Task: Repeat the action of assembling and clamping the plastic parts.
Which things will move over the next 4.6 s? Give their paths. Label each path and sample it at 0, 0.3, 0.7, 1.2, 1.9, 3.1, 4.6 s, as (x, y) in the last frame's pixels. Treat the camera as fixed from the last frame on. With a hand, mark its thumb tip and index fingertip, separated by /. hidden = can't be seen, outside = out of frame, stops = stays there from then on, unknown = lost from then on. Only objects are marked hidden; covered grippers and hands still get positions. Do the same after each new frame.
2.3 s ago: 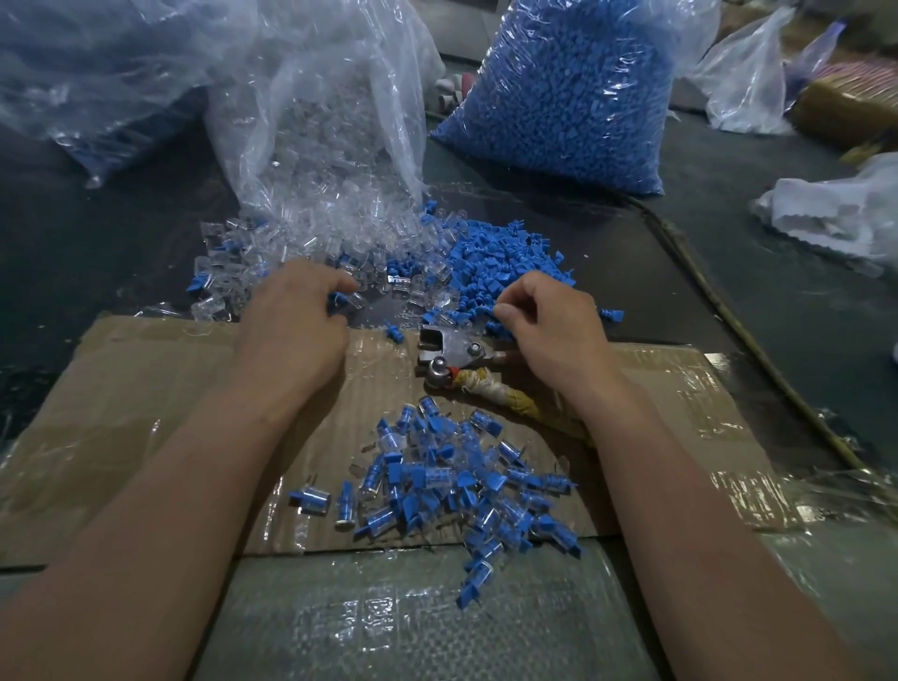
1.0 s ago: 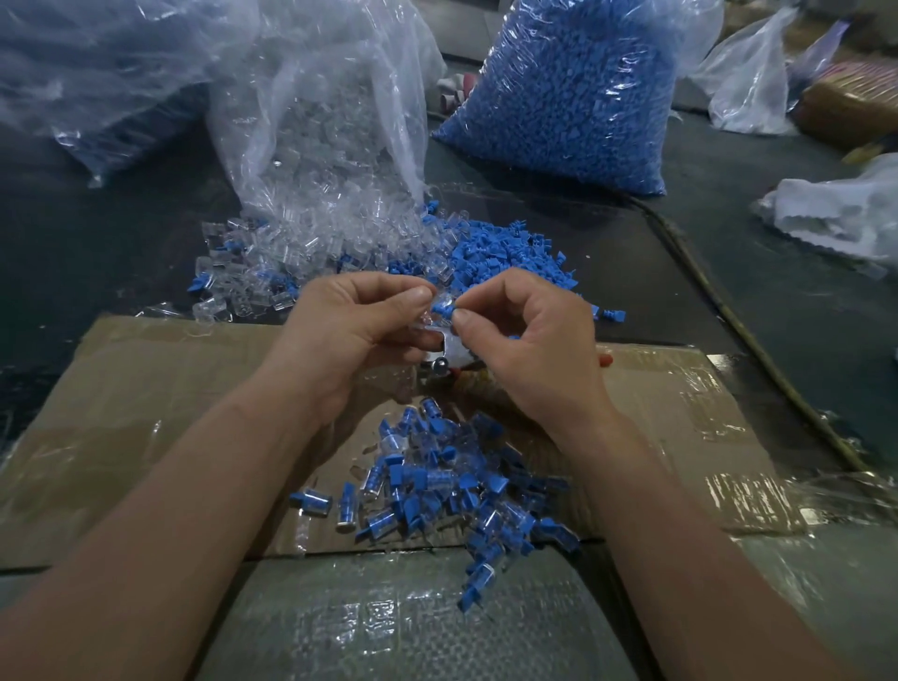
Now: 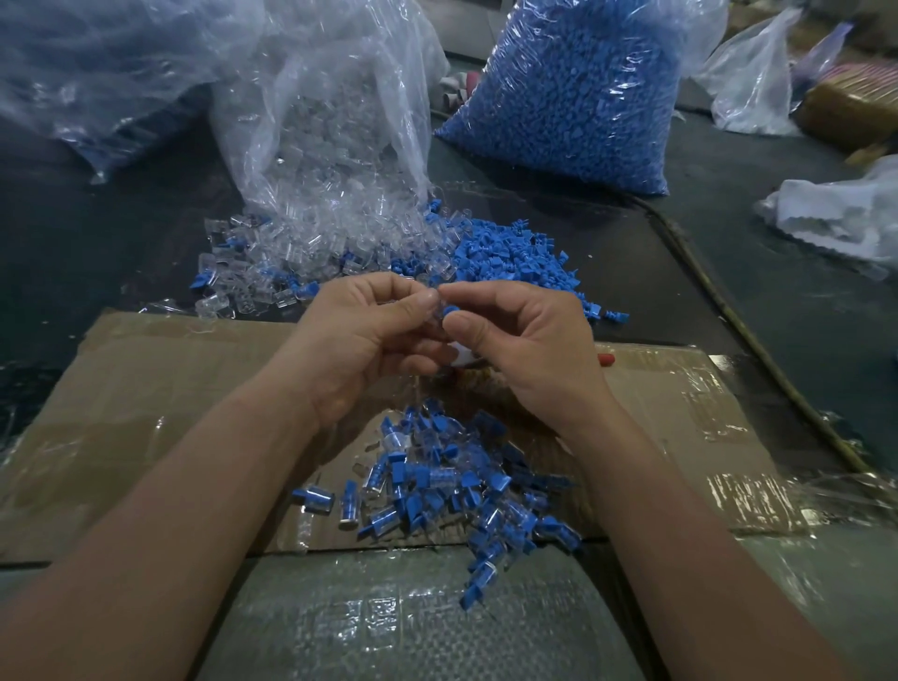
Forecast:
metal pliers with wrapped handle: (470, 369) (470, 369) (470, 369) (470, 369) (470, 369) (490, 376) (492, 315)
small blue plastic insert: (446, 312) (449, 311) (445, 322) (450, 321) (450, 322) (430, 306) (423, 282)
small clear plastic housing: (434, 309) (434, 316) (435, 325) (437, 327) (438, 330) hidden hidden
left hand: (440, 301)/(442, 309) (453, 325)/(456, 304) (442, 332)/(441, 320) (442, 329)/(448, 317) (447, 335)/(450, 323) (427, 317)/(426, 311) (424, 292)/(425, 283)
right hand: (436, 322)/(431, 274) (438, 325)/(448, 302) (433, 344)/(429, 301) (443, 334)/(439, 293) (445, 332)/(444, 280) (506, 427)/(492, 340) (477, 338)/(493, 325)

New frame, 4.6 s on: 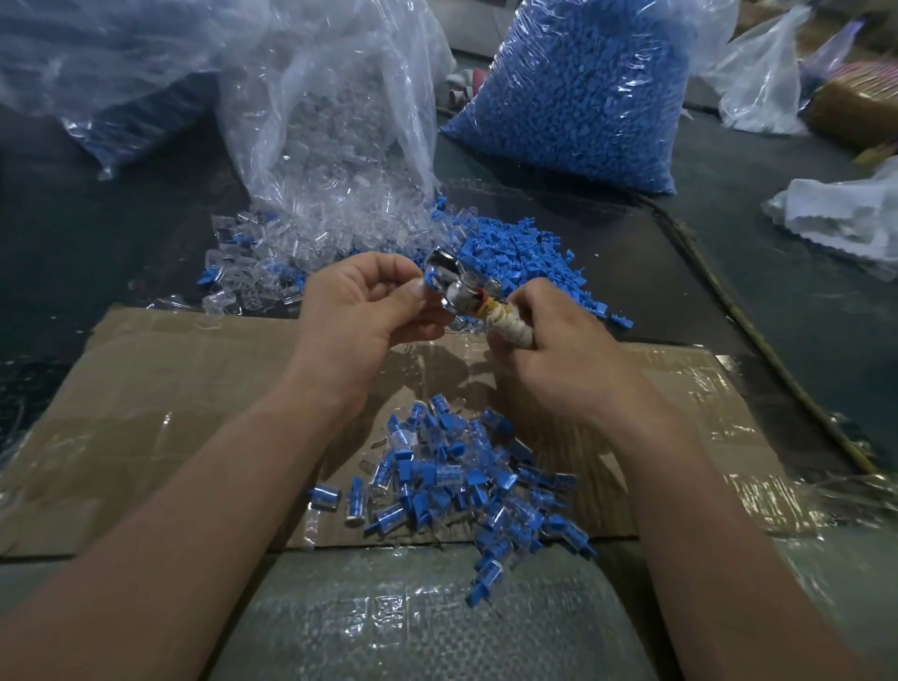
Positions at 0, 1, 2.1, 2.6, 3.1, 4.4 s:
metal pliers with wrapped handle: (498, 313) (504, 317) (500, 350) (495, 363) (499, 370) (500, 372)
small blue plastic insert: (429, 279) (396, 263) hidden hidden hidden hidden
left hand: (430, 290)/(432, 281) (384, 271)/(379, 262) (484, 390)/(494, 381) (345, 292)/(347, 260) (349, 307)/(334, 248) (389, 290)/(393, 252)
right hand: (483, 337)/(499, 323) (498, 342)/(501, 324) (467, 360)/(470, 321) (481, 368)/(485, 332) (477, 397)/(492, 346) (471, 321)/(451, 304)

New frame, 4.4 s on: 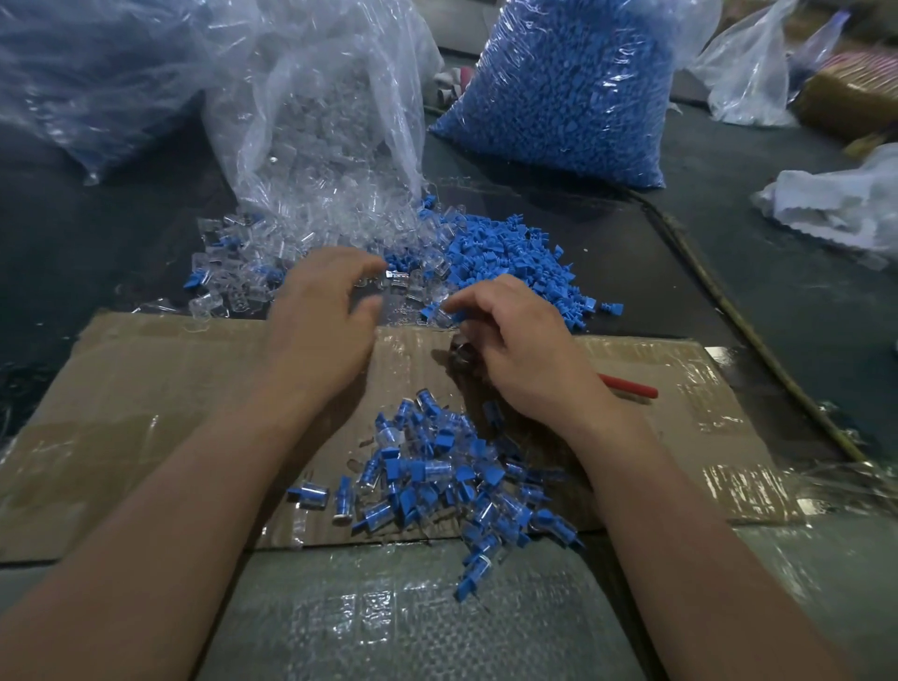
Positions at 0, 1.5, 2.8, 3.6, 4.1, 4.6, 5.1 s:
metal pliers with wrapped handle: (474, 361) (474, 361) (474, 361) (474, 361) (509, 372) (508, 356) (522, 288)
small blue plastic insert: (428, 312) (442, 304) (452, 319) (445, 324) (421, 297) (419, 295) (411, 286)
small clear plastic housing: hidden (431, 308) (438, 329) (437, 327) hidden hidden hidden
left hand: (377, 289)/(380, 251) (433, 313)/(437, 292) (442, 332)/(448, 316) (442, 336)/(441, 325) (413, 305)/(415, 297) (414, 306)/(415, 295) (409, 297)/(408, 287)
right hand: (459, 318)/(439, 302) (447, 305)/(445, 295) (437, 332)/(439, 296) (434, 341)/(436, 307) (521, 418)/(516, 349) (503, 406)/(512, 328) (515, 307)/(530, 309)

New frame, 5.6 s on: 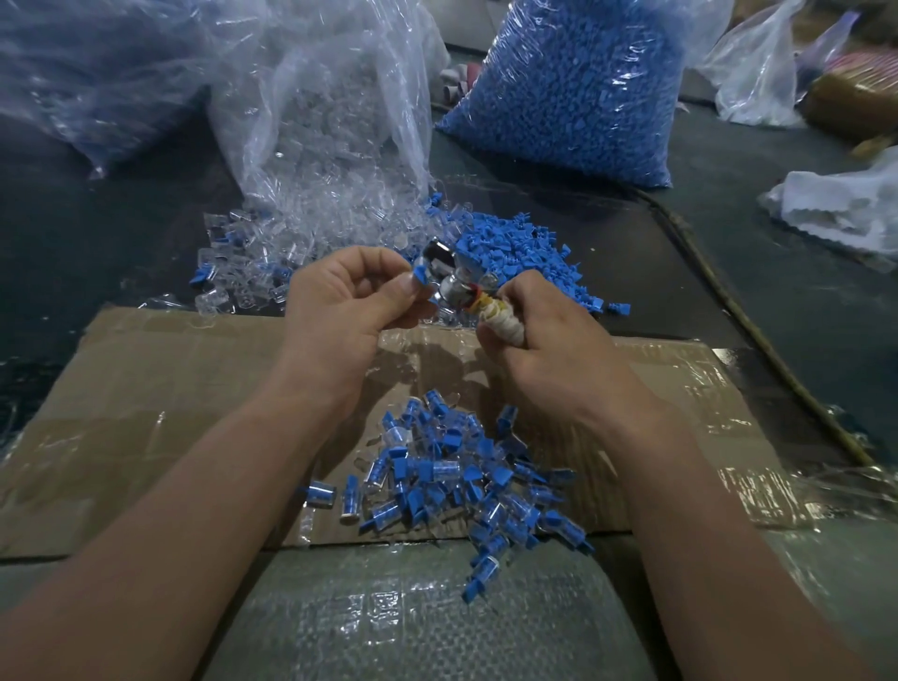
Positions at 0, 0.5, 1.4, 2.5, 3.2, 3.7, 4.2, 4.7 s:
metal pliers with wrapped handle: (491, 309) (491, 317) (522, 304) (512, 368) (491, 373) stops
small blue plastic insert: hidden hidden hidden hidden hidden (445, 320) (451, 308) (458, 305)
small clear plastic housing: hidden hidden hidden hidden (419, 292) (444, 302) stops
left hand: (423, 285)/(423, 275) (423, 290)/(425, 279) (417, 294)/(407, 282) (405, 307)/(408, 266) (423, 298)/(418, 283) (446, 307)/(439, 303) (435, 303)/(441, 291) (446, 302)/(457, 297)
right hand: (468, 327)/(492, 316) (471, 336)/(488, 324) (514, 325)/(516, 311) (492, 386)/(495, 329) (484, 332)/(493, 297) (422, 330)/(441, 299) (443, 316)/(459, 315) (456, 305)/(471, 307)

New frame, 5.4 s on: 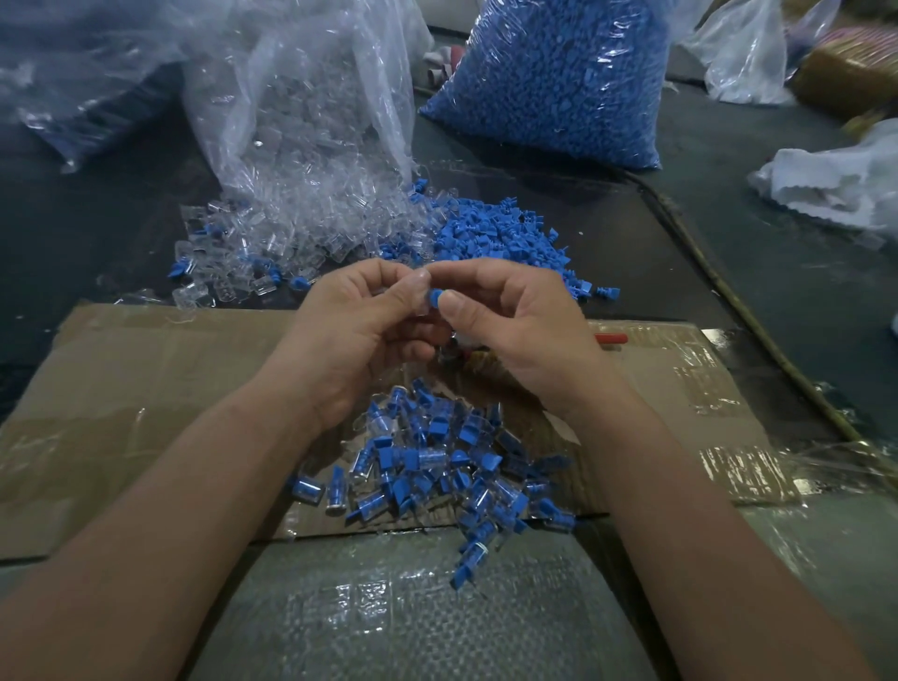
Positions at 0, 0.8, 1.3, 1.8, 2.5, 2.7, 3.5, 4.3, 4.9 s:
metal pliers with wrapped handle: (474, 359) (474, 359) (474, 359) (474, 359) (495, 351) (497, 336) (478, 290) (473, 300) (473, 301)
small blue plastic insert: (435, 299) (433, 301) (437, 303) (419, 286) (405, 274) (398, 271) (396, 252) (397, 258) (396, 263)
left hand: (429, 281)/(430, 287) (436, 315)/(428, 299) (433, 319)/(431, 303) (419, 298)/(414, 288) (403, 290)/(397, 278) (397, 287)/(391, 276) (402, 266)/(397, 257) (399, 270)/(399, 262) (398, 276)/(398, 268)
right hand: (433, 304)/(413, 272) (422, 321)/(414, 279) (429, 315)/(424, 262) (466, 297)/(469, 252) (504, 387)/(498, 327) (499, 355)/(505, 336) (489, 325)/(484, 292) (473, 336)/(474, 316) (471, 338)/(484, 326)

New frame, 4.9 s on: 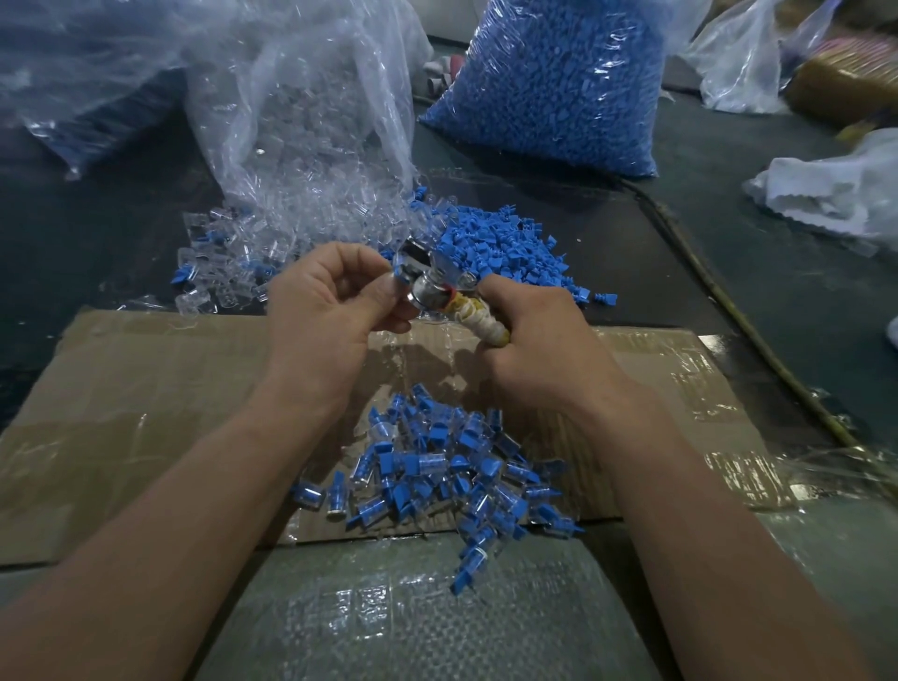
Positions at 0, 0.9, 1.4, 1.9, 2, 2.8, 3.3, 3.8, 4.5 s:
metal pliers with wrapped handle: (473, 309) (487, 331) (487, 351) (484, 355) (484, 355) (460, 359) stops
small blue plastic insert: (397, 271) (451, 340) (455, 391) stops
small clear plastic housing: hidden (452, 355) (451, 376) (450, 395) stops
left hand: (399, 283)/(399, 276) (442, 344)/(452, 333) (467, 383)/(461, 385) (359, 298)/(357, 269) (359, 302)/(355, 280) (357, 304)/(379, 284) (368, 289)/(376, 275) (386, 313)/(406, 256) (381, 307)/(385, 300)
right hand: (471, 344)/(484, 333) (466, 368)/(483, 325) (464, 400)/(472, 317) (465, 365)/(472, 328) (463, 358)/(474, 332) (435, 286)/(431, 246) (416, 301)/(408, 287) (417, 310)/(394, 277) (431, 298)/(421, 274)

